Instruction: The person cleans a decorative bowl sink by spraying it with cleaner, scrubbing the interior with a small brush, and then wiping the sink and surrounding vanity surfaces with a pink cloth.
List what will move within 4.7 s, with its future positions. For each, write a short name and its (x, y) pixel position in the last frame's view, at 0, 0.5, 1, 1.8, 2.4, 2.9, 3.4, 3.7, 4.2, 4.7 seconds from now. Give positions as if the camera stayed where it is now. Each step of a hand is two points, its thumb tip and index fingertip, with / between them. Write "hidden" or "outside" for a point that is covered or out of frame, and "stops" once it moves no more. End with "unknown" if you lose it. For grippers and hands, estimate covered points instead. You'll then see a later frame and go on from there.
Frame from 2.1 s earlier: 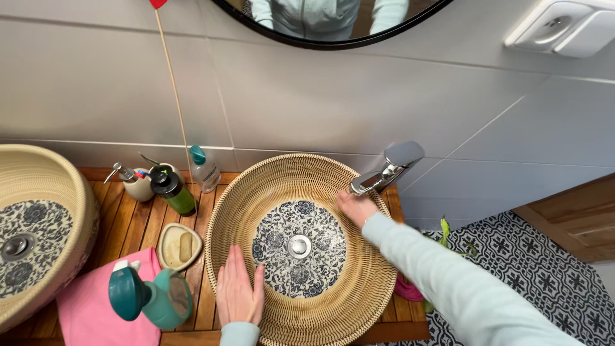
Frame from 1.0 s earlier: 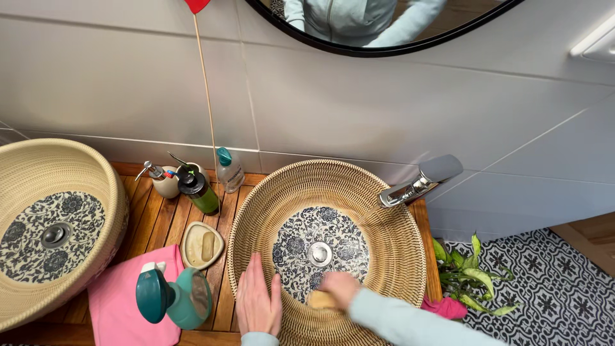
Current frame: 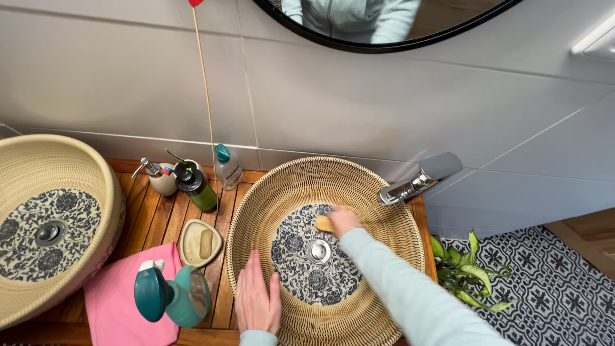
wooden scrub brush: (325, 223) (302, 256) (328, 213) (371, 227) (371, 239) (372, 251) (371, 254) (355, 222) (340, 236) (333, 248)
left hand: (273, 273)/(253, 251) (275, 275)/(255, 253) (275, 273)/(254, 253) (280, 272)/(259, 252) (432, 198)/(395, 164) (435, 187)/(411, 168) (428, 197)/(405, 157) (304, 231)/(279, 210) (288, 262)/(269, 241) (277, 259)/(260, 237)
right hand: (333, 224)/(330, 221) (311, 268)/(309, 254) (333, 223)/(338, 214) (367, 227)/(366, 225) (366, 216)/(355, 220) (358, 236)/(357, 230) (359, 246)/(365, 238) (359, 229)/(349, 215) (348, 235)/(338, 228) (343, 249)/(335, 241)

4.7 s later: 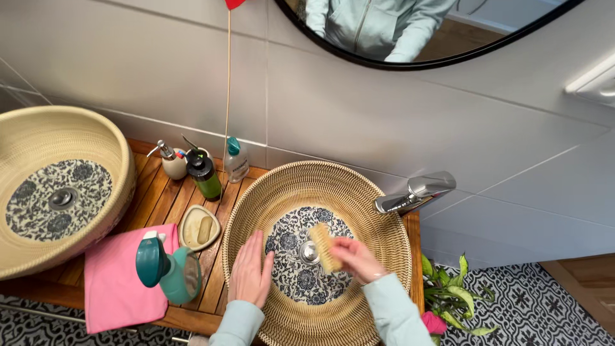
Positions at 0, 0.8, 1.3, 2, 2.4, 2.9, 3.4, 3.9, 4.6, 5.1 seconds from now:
wooden scrub brush: (324, 248) (309, 272) (295, 278) outside (387, 336) (398, 343) stops
dark pink cloth: (433, 323) (433, 323) (433, 323) (433, 323) (433, 323) (422, 303) (356, 280) (349, 256) (395, 238) (362, 284)
left hand: (270, 253)/(256, 230) (274, 258)/(260, 234) (268, 255)/(259, 231) (272, 253)/(265, 230) (270, 255)/(262, 233) (268, 263)/(257, 237) (348, 268)/(350, 259) (303, 245)/(301, 235) (315, 238)/(319, 231) (318, 239)/(359, 242)
right hand: (334, 252)/(328, 245) (311, 274)/(308, 271) (304, 291)/(301, 275) outside (398, 328)/(414, 332) (414, 312)/(430, 301) (371, 274)/(367, 261) (371, 264)/(367, 246) (429, 204)/(429, 192) (406, 276)/(360, 261)

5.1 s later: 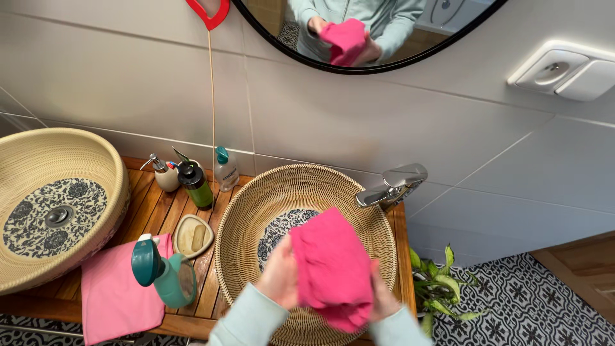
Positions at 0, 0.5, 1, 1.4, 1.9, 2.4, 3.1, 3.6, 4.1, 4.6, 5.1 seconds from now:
dark pink cloth: (332, 266) (424, 282) (381, 270) (364, 331) (371, 253) (322, 342) (203, 332) (226, 219) (207, 223) (273, 185) (313, 188)
left hand: (294, 231)/(331, 232) (230, 263)/(202, 244) (220, 265)/(208, 251) (218, 267)/(208, 254) (217, 266)/(210, 254) (216, 263)/(210, 249) (184, 311)/(198, 293) (202, 287)/(196, 276) (214, 264)/(210, 253) (211, 262)/(209, 251) (209, 261)/(206, 252)
right hand: (379, 262)/(339, 252) (418, 286)/(430, 269) (382, 263)/(379, 252) (390, 323)/(390, 303) (370, 239)/(367, 217) outside/(331, 328) (213, 341)/(206, 328) (228, 184)/(230, 182) (204, 217)/(208, 213) (277, 165)/(279, 163) (326, 179)/(327, 170)

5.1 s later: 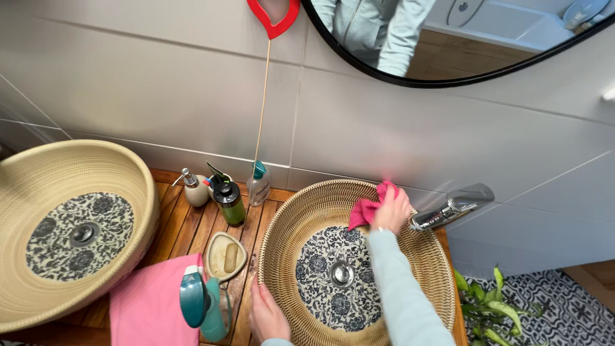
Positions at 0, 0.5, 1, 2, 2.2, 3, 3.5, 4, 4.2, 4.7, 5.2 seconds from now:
dark pink cloth: (370, 207) (352, 205) (399, 259) (394, 273) (386, 182) (293, 176) (360, 171) (394, 180) (346, 164) (354, 152) (332, 172)
left hand: (262, 286)/(255, 274) (265, 287)/(259, 274) (263, 289)/(255, 278) (266, 288)/(259, 275) (263, 289)/(255, 276) (263, 291)/(258, 278) (262, 291)/(258, 277) (261, 291)/(256, 277) (255, 292)/(251, 280) (265, 289)/(260, 279) (264, 297)/(257, 287)
right hand: (384, 197)/(385, 186) (355, 191)/(354, 183) (424, 245)/(427, 234) (411, 265)/(414, 249) (394, 183)/(416, 183) (303, 178)/(305, 176) (374, 169)/(374, 165) (376, 172)/(385, 171) (370, 159)/(378, 156) (349, 175)/(327, 153) (311, 189)/(310, 190)

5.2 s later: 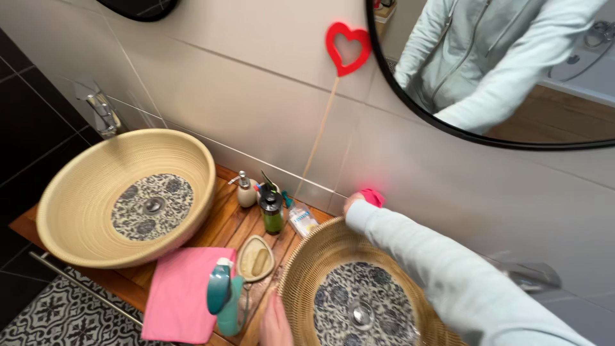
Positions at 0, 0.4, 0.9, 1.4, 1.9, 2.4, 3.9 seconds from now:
dark pink cloth: (371, 198) (322, 276) (306, 266) (311, 266) (309, 266) (330, 266) (496, 278)
clear bottle with teal pump: (301, 218) (301, 218) (304, 221) (307, 210) (304, 193) (297, 191) (297, 191)
left hand: (279, 297)/(275, 286) (309, 286)/(285, 262) (304, 267)/(302, 263) (304, 269)/(302, 264) (304, 267)/(301, 262) (307, 266)/(320, 265) (296, 278)/(281, 255)
right hand: (347, 209)/(346, 210) (329, 249)/(317, 255) (295, 216)/(309, 197) (303, 208)/(311, 190) (297, 208)/(312, 191) (346, 272)/(349, 251) (502, 276)/(516, 274)

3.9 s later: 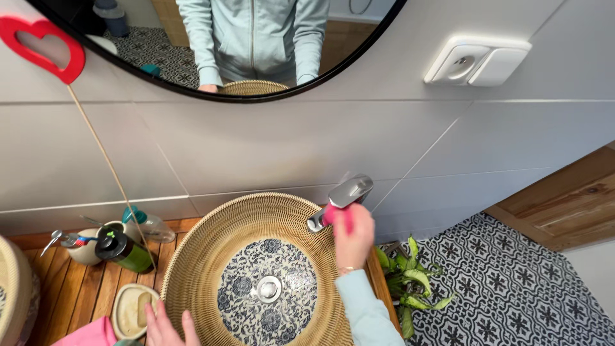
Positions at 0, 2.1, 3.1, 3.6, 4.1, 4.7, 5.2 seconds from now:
dark pink cloth: (337, 216) (338, 230) (355, 252) outside (355, 343) outside outside
right hand: (340, 213)/(348, 206) (343, 219)/(336, 217) (358, 249)/(351, 234) outside (363, 338)/(362, 316) outside outside

